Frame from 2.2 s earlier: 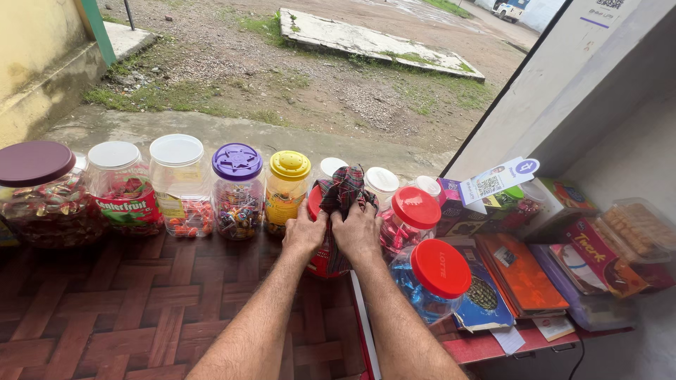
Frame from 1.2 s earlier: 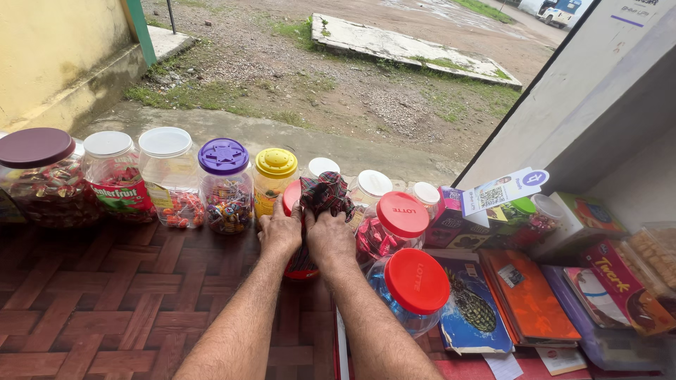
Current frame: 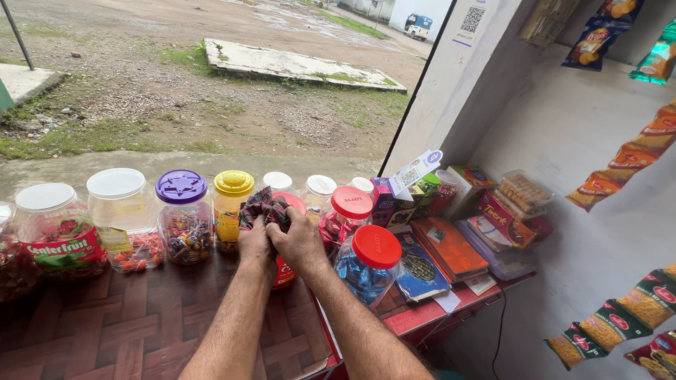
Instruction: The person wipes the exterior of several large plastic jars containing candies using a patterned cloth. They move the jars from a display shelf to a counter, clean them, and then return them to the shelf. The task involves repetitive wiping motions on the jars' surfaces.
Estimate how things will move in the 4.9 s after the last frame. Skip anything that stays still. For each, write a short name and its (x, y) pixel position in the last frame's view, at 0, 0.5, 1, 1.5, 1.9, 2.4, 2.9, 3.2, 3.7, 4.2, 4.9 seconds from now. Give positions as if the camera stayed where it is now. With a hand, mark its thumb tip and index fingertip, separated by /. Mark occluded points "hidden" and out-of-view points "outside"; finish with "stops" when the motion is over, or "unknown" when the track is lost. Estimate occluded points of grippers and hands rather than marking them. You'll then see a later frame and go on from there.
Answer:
dark plaid cloth: (264, 211) (275, 197) (304, 201) (323, 208) (316, 208) (264, 227) (166, 254) (167, 258) (165, 270) (16, 310) hidden
left hand: (264, 210)/(269, 208) (292, 205)/(251, 198) (300, 202)/(287, 182) (329, 203)/(311, 190) (305, 204)/(299, 200) (270, 225)/(261, 216) (165, 254)/(183, 253) (171, 259)/(185, 253) (152, 271)/(146, 241) outside/(13, 283) unknown
right hand: (270, 224)/(282, 221) (310, 193)/(282, 200) (325, 213)/(309, 204) (349, 215)/(317, 216) (346, 219)/(316, 223) (303, 227)/(274, 228) (197, 270)/(169, 283) (198, 272)/(171, 282) (197, 284)/(180, 295) (19, 342)/(29, 317) unknown

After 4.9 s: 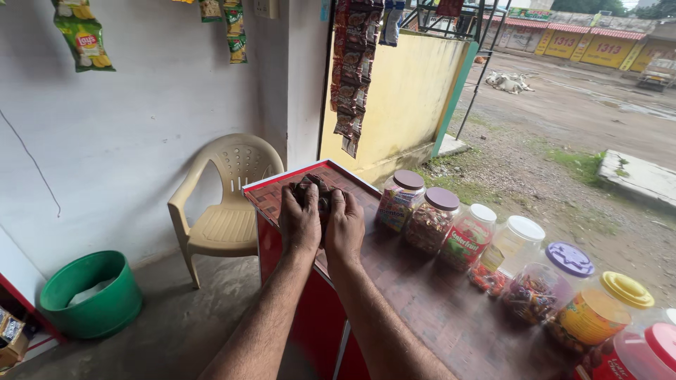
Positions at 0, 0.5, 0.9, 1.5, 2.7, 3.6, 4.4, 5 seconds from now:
dark plaid cloth: (316, 195) (196, 204) (15, 226) outside hidden hidden hidden hidden
left hand: (313, 186)/(304, 189) (184, 201)/(171, 207) outside outside unknown
right hand: (338, 191)/(331, 193) (210, 215)/(190, 228) (45, 249)/(33, 260) outside unknown

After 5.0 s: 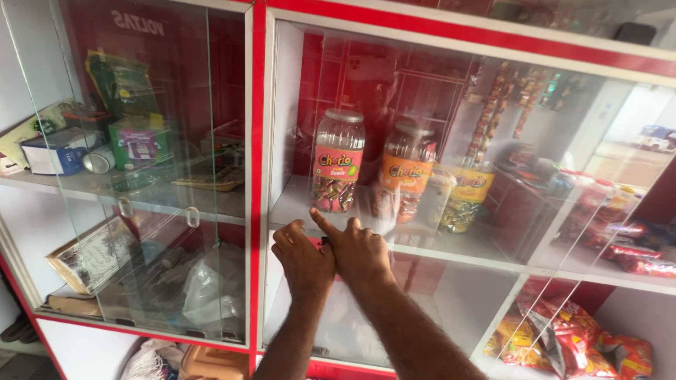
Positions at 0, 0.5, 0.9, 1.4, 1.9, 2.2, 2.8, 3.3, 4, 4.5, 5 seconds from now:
dark plaid cloth: (323, 243) hidden hidden hidden hidden (344, 189) (352, 187) (357, 180) (367, 217) (378, 230) outside
Cherio guava jar with pink label: (337, 161) (337, 161) (337, 161) (337, 161) (337, 161) (337, 161) (341, 148) (338, 149) (352, 168) (363, 184) (663, 367)
sliding glass cabinet door: (417, 206) (434, 210) (510, 229) (472, 208) (515, 216) (528, 223) stops
left hand: (325, 244)/(300, 224) (323, 230)/(304, 217) (330, 222)/(312, 210) (362, 228)/(359, 219) (392, 237)/(387, 234) (338, 200)/(315, 181) (344, 168)/(310, 160) (321, 161)/(313, 172) (344, 180)/(329, 187) (365, 204)/(343, 190) (618, 344)/(550, 282)
right hand: (329, 247)/(315, 209) (329, 233)/(318, 199) (326, 224)/(304, 197) (366, 226)/(361, 207) (398, 241)/(401, 229) (348, 199)/(362, 169) (342, 191)/(365, 175) (357, 174)/(365, 184) (388, 186)/(389, 203) (409, 201)/(399, 223) outside

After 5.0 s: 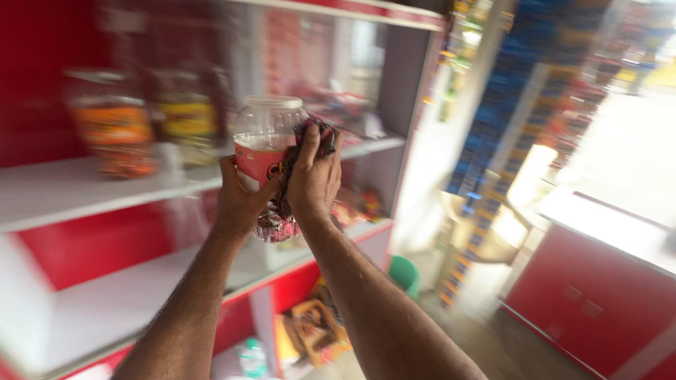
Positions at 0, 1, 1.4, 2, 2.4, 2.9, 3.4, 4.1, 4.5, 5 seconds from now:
dark plaid cloth: (312, 148) (655, 225) outside outside (675, 204) (658, 175) (625, 189) (614, 203) (602, 215) (604, 204)
Cherio guava jar with pink label: (271, 167) (623, 228) (665, 232) (675, 219) (661, 205) (653, 196) (647, 198) (639, 196) (623, 187) (620, 184)
left hand: (281, 175)/(247, 156) (642, 215)/(593, 197) outside/(642, 196) outside/(651, 192) (673, 207)/(641, 185) (653, 208)/(625, 187) (618, 213)/(606, 199) (636, 212)/(618, 195) (604, 189)/(582, 188) (597, 190)/(590, 188)
right hand: (315, 127)/(320, 129) (666, 217)/(659, 208) outside outside outside (670, 168)/(673, 172) (626, 199)/(619, 195) (619, 200)/(616, 207) (611, 211)/(603, 217) (617, 195)/(600, 202)

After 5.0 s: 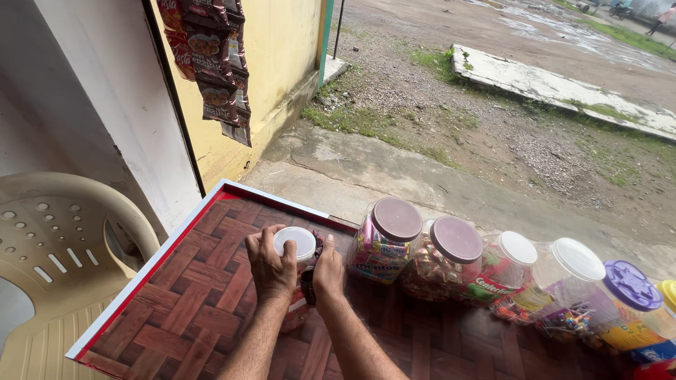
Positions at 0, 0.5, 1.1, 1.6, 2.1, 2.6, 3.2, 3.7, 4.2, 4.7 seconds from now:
dark plaid cloth: (314, 264) (301, 226) (331, 235) (326, 243) (302, 232) (319, 232) (311, 236) (301, 220) (310, 230) (305, 220)
Cherio guava jar with pink label: (294, 277) (303, 279) (302, 279) (306, 289) (304, 283) (311, 282) (312, 282) (309, 271) (315, 276) (311, 279)
left hand: (287, 244)/(279, 232) (308, 252)/(305, 232) (315, 282)/(294, 235) (319, 286)/(296, 245) (313, 273)/(299, 238) (325, 290)/(302, 235) (328, 293)/(301, 237) (323, 262)/(298, 231) (332, 261)/(312, 242) (333, 284)/(296, 233)
right hand: (332, 237)/(311, 251) (302, 226)/(311, 211) (285, 240)/(288, 214) (293, 244)/(304, 224) (293, 243)/(306, 221) (311, 230)/(319, 234) (306, 229)/(316, 232) (296, 228)/(307, 218) (291, 231)/(308, 225) (302, 215)/(310, 220)

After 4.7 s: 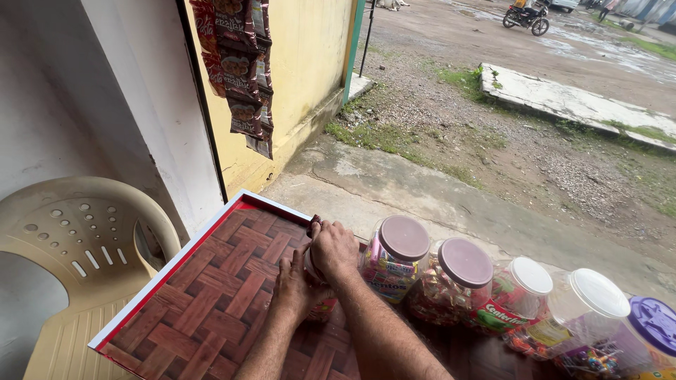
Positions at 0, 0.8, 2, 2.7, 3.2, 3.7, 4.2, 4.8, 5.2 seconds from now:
dark plaid cloth: (317, 229) (291, 225) (318, 247) (323, 225) (327, 227) (330, 241) (329, 271) (311, 213) (306, 193)
Cherio guava jar with pink label: (318, 287) (304, 275) (291, 260) (303, 247) (303, 242) (301, 239) (302, 240) (300, 245) (297, 246)
left hand: (340, 294)/(307, 241) (314, 271)/(288, 228) (288, 233)/(266, 220) (316, 223)/(287, 204) (313, 232)/(301, 202) (312, 216)/(275, 214) (309, 213)/(274, 214) (298, 222)/(277, 221) (298, 216)/(274, 215)
right hand: (314, 224)/(322, 229) (299, 213)/(300, 218) (311, 236)/(309, 246) (324, 228)/(319, 221) (325, 234)/(324, 227) (328, 245)/(307, 253) (323, 254)/(311, 262) (311, 211)/(318, 224) (311, 213)/(308, 202)

